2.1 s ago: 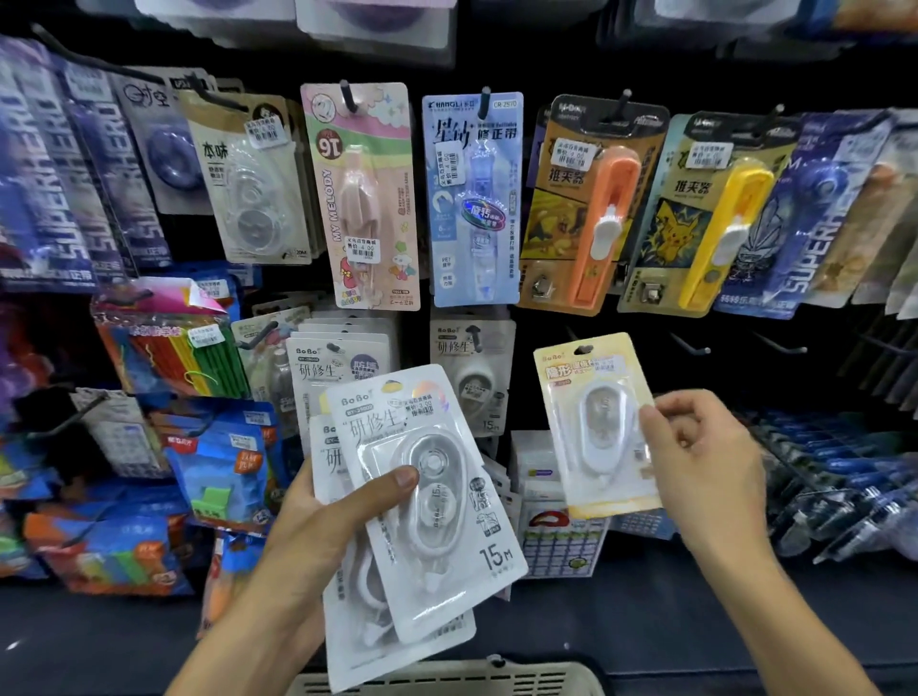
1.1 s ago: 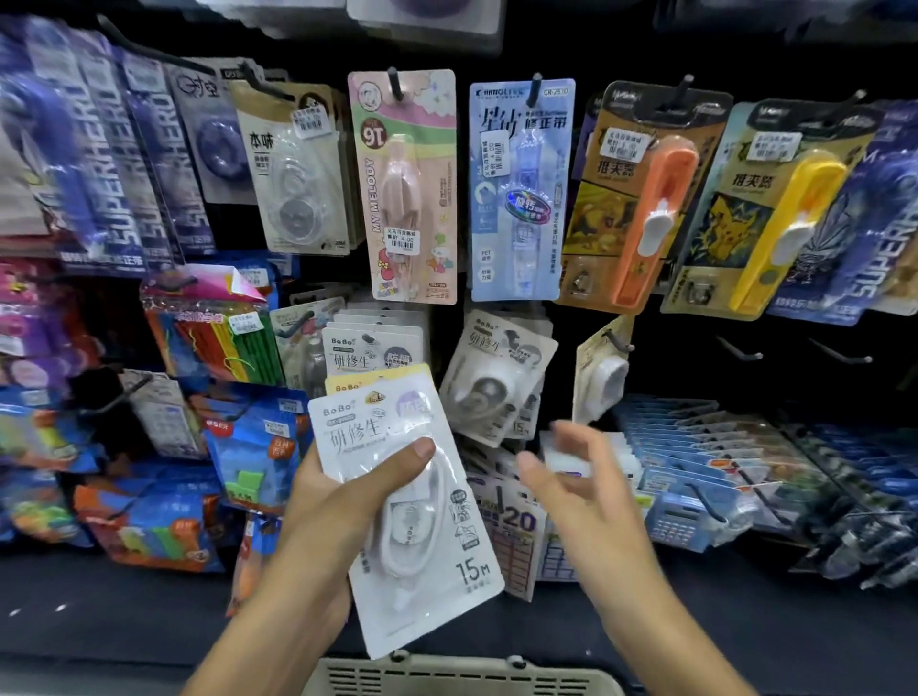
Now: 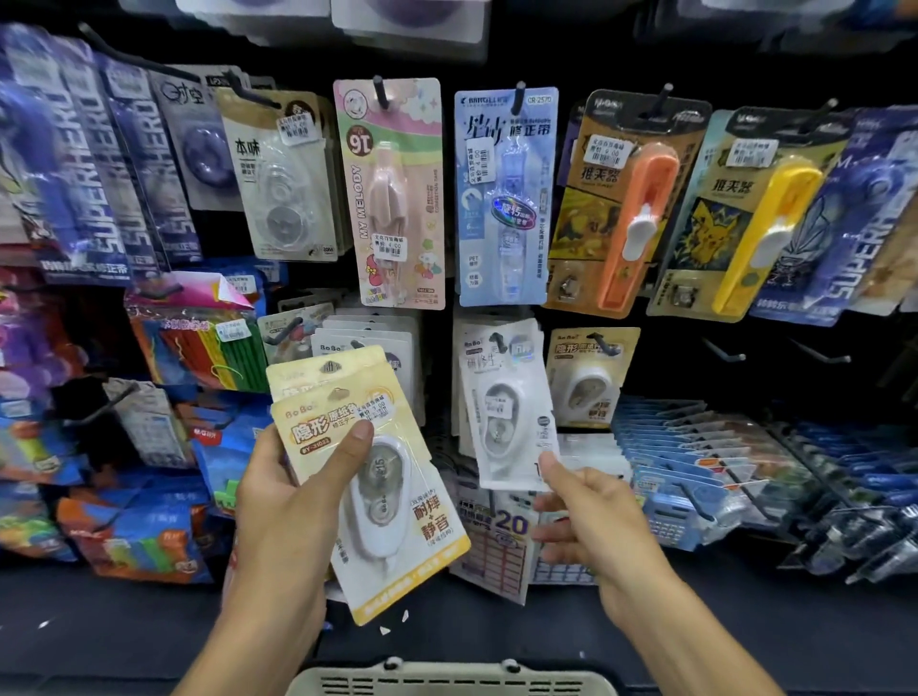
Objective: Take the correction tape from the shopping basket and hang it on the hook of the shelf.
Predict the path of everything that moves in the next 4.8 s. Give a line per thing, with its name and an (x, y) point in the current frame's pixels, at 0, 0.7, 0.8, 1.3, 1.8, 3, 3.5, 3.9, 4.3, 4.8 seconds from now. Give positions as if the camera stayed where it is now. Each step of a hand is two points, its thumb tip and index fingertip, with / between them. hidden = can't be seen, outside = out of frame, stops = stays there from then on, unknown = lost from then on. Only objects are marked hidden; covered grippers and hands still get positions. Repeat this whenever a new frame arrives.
yellow correction tape pack: (376, 491) (633, 430) (632, 431) (575, 366) (575, 366) hidden hidden hidden hidden hidden
yellow correction tape pack: (323, 370) (401, 461) (403, 462) (519, 486) (639, 422) hidden hidden (597, 386) (597, 386) hidden
yellow correction tape pack: hidden hidden hidden hidden hidden outside outside outside (473, 574) (607, 418)
yellow correction tape pack: hidden hidden hidden hidden hidden outside outside outside outside (412, 480)
yellow correction tape pack: hidden hidden hidden hidden hidden outside outside outside outside (370, 647)
left hand: (365, 435)/(342, 413) (375, 443)/(383, 411) (380, 443)/(388, 414) (504, 462)/(516, 432) (431, 462)/(405, 383) outside outside outside (511, 683)/(494, 627) (439, 528)/(434, 474)
right hand: (530, 453)/(537, 487) (656, 415)/(655, 429) (655, 414)/(655, 430) (517, 515)/(520, 455) (663, 428)/(654, 410) outside outside outside (504, 637)/(499, 599) (633, 404)/(639, 404)

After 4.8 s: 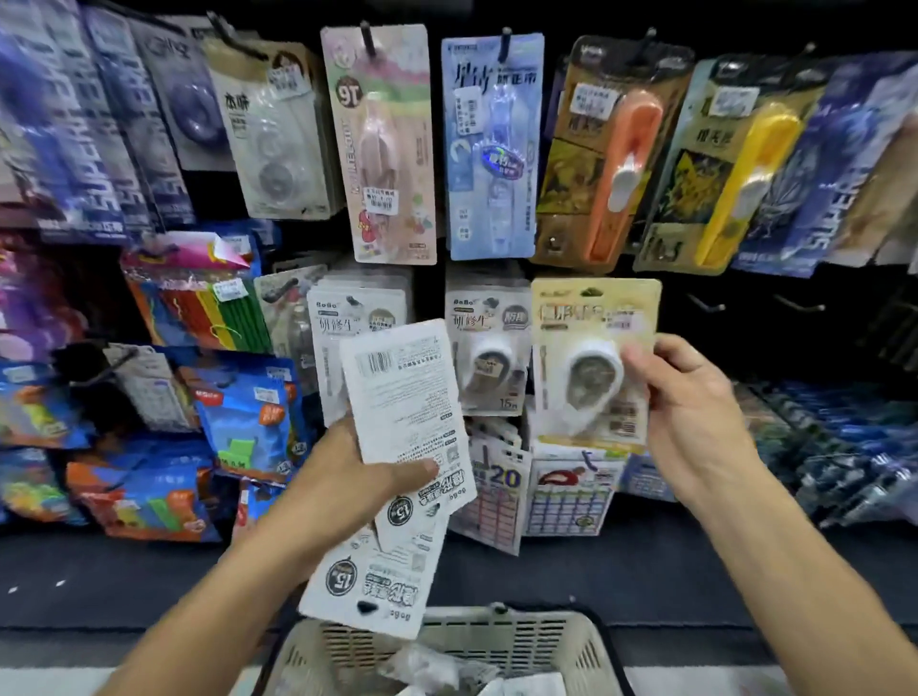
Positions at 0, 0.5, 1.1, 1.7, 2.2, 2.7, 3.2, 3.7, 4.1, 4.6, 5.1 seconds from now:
yellow correction tape pack: (592, 364) (607, 382) (580, 346) hidden hidden hidden hidden hidden hidden hidden hidden
yellow correction tape pack: (409, 423) (427, 397) (488, 444) (600, 365) (628, 377) (619, 382) (586, 338) hidden hidden hidden hidden
yellow correction tape pack: (373, 567) (408, 542) (403, 399) (403, 442) (434, 413) (435, 396) (520, 447) (604, 383) (580, 358) stops
left hand: (435, 467)/(429, 420) (468, 449)/(457, 400) (400, 458)/(412, 379) (402, 389)/(400, 371) (433, 375)/(425, 350) (448, 375)/(439, 354) (486, 464)/(551, 446) (421, 436)/(449, 397) (418, 551)/(436, 531) outside outside
right hand: (617, 350)/(622, 349) (638, 337)/(648, 351) (537, 446)/(526, 405) (619, 400)/(624, 384) (646, 412)/(643, 420) (638, 415)/(638, 415) (536, 440)/(525, 406) (613, 389)/(626, 377) (538, 567)/(539, 552) outside outside

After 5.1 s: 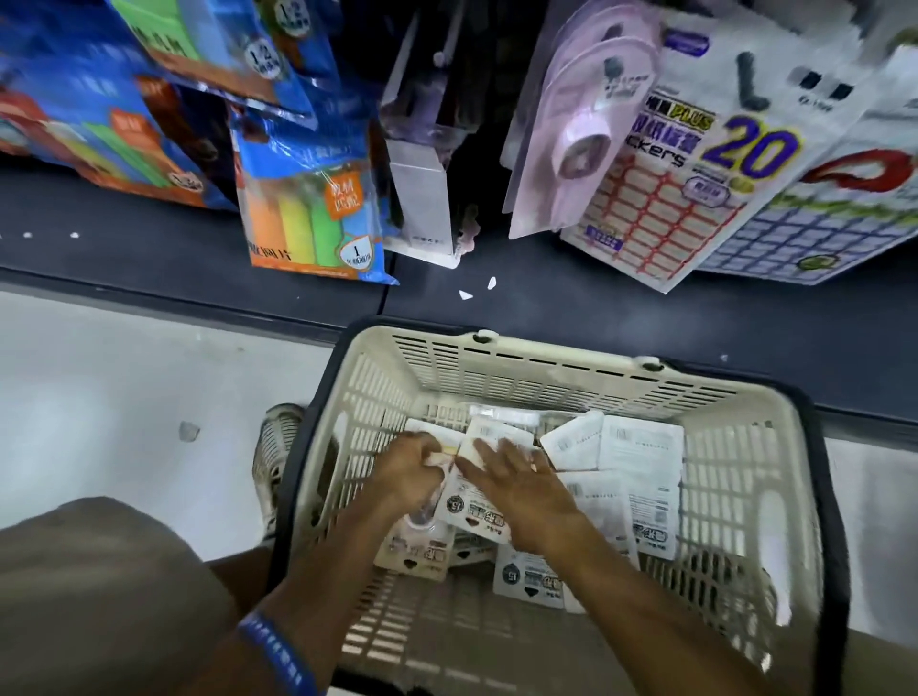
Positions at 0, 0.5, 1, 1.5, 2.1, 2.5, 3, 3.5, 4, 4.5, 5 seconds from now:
yellow correction tape pack: (485, 481) (539, 423) (540, 459) (626, 465) hidden hidden hidden hidden hidden hidden hidden
yellow correction tape pack: (419, 524) (452, 511) (482, 512) (437, 584) hidden hidden hidden hidden hidden hidden hidden
left hand: (429, 474)/(438, 447) (466, 482)/(418, 479) (511, 517)/(480, 488) (506, 475)/(476, 432) unknown
right hand: (521, 517)/(460, 452) (548, 417)/(538, 425) (524, 487)/(530, 477) (660, 469)/(658, 431) unknown

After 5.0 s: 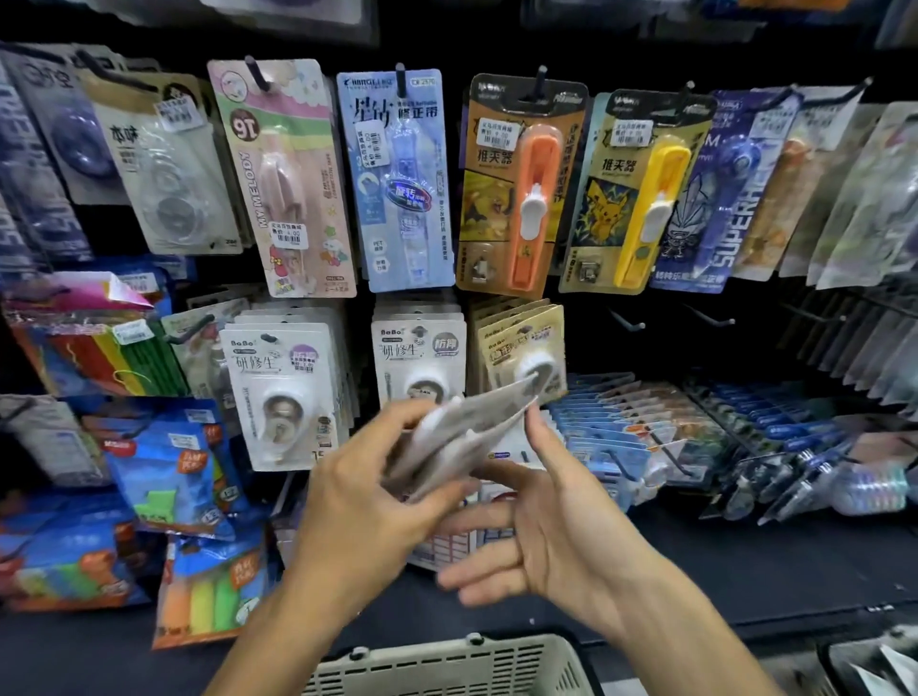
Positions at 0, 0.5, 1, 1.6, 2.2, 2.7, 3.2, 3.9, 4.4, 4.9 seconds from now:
yellow correction tape pack: (466, 431) (517, 422) (532, 422) (553, 404) hidden hidden hidden hidden hidden hidden
yellow correction tape pack: (430, 438) (343, 408) (337, 425) (414, 444) (534, 395) (532, 397) (496, 350) stops
left hand: (484, 488)/(453, 410) (388, 459)/(363, 408) (359, 439)/(350, 399) (341, 490)/(385, 430) (391, 479)/(395, 411) (387, 467)/(391, 413) (392, 516)/(396, 460) outside outside outside
right hand: (514, 409)/(447, 473) (536, 467)/(550, 437) (574, 450)/(568, 410) (583, 431)/(583, 393) (554, 431)/(550, 427) (550, 430)/(543, 427) (504, 429)/(518, 435) outside outside outside

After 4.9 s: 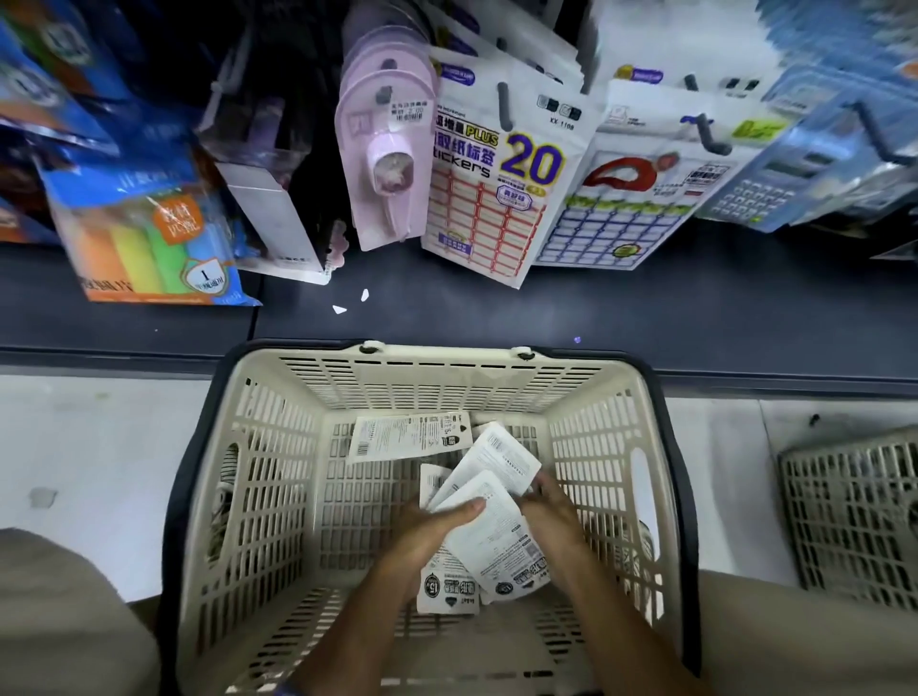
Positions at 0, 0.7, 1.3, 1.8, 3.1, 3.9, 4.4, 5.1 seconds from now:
yellow correction tape pack: (495, 537) (494, 528) (570, 311) hidden hidden hidden hidden hidden
yellow correction tape pack: (495, 459) (498, 440) (636, 414) (790, 557) hidden hidden outside hidden
yellow correction tape pack: hidden hidden (475, 376) hidden hidden hidden hidden outside
left hand: (486, 514)/(473, 509) (487, 513)/(477, 491) (464, 448)/(529, 348) unknown
right hand: (504, 488)/(505, 474) (531, 451)/(511, 467) (704, 190)/(530, 291) unknown

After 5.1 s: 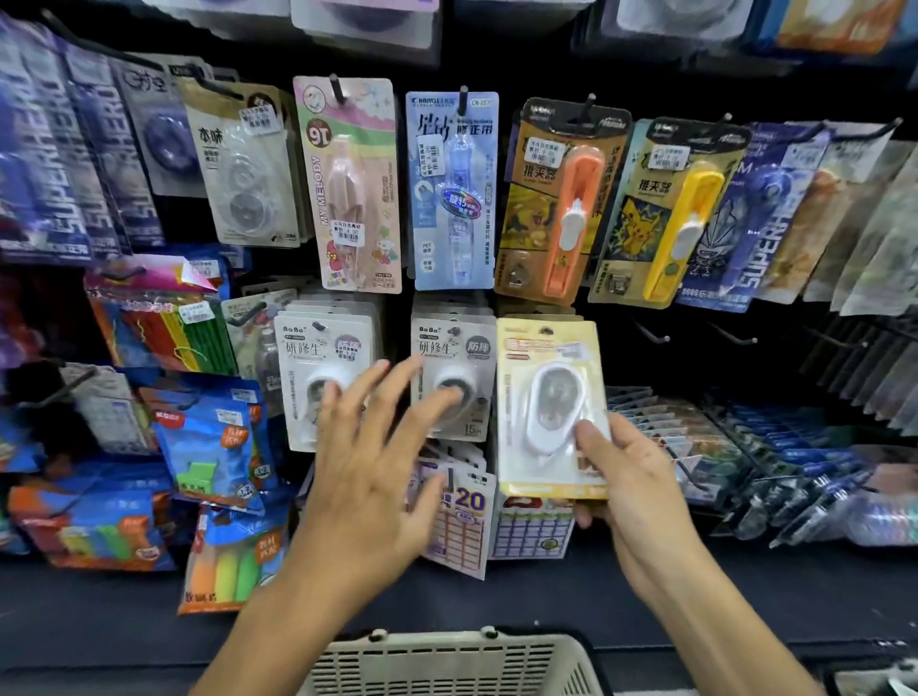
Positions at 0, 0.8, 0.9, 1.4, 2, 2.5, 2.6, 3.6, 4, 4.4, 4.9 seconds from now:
yellow correction tape pack: (551, 409) (543, 377) (543, 377) (543, 377) (543, 377) (543, 377) (543, 377) hidden hidden hidden hidden
yellow correction tape pack: outside outside outside outside (487, 684) (510, 608) (516, 585) (577, 407) (546, 380) stops
white correction tape pack: outside outside outside outside (426, 674) (469, 525) (465, 531) (437, 463) (433, 453) (439, 440) (432, 443)
left hand: (437, 475)/(447, 387) (407, 618)/(413, 594) outside outside outside (505, 526)/(515, 507) (519, 551)/(504, 502) (399, 438)/(408, 422) (397, 435)/(405, 415) (410, 422)/(419, 406) (361, 451)/(366, 424)
right hand: (575, 426)/(560, 423) (506, 622)/(507, 601) outside outside outside/(516, 686) (524, 506)/(552, 500) (525, 472)/(551, 458) (624, 431)/(622, 433) (566, 413)/(558, 391) (452, 465)/(479, 430) (456, 418)/(461, 382)

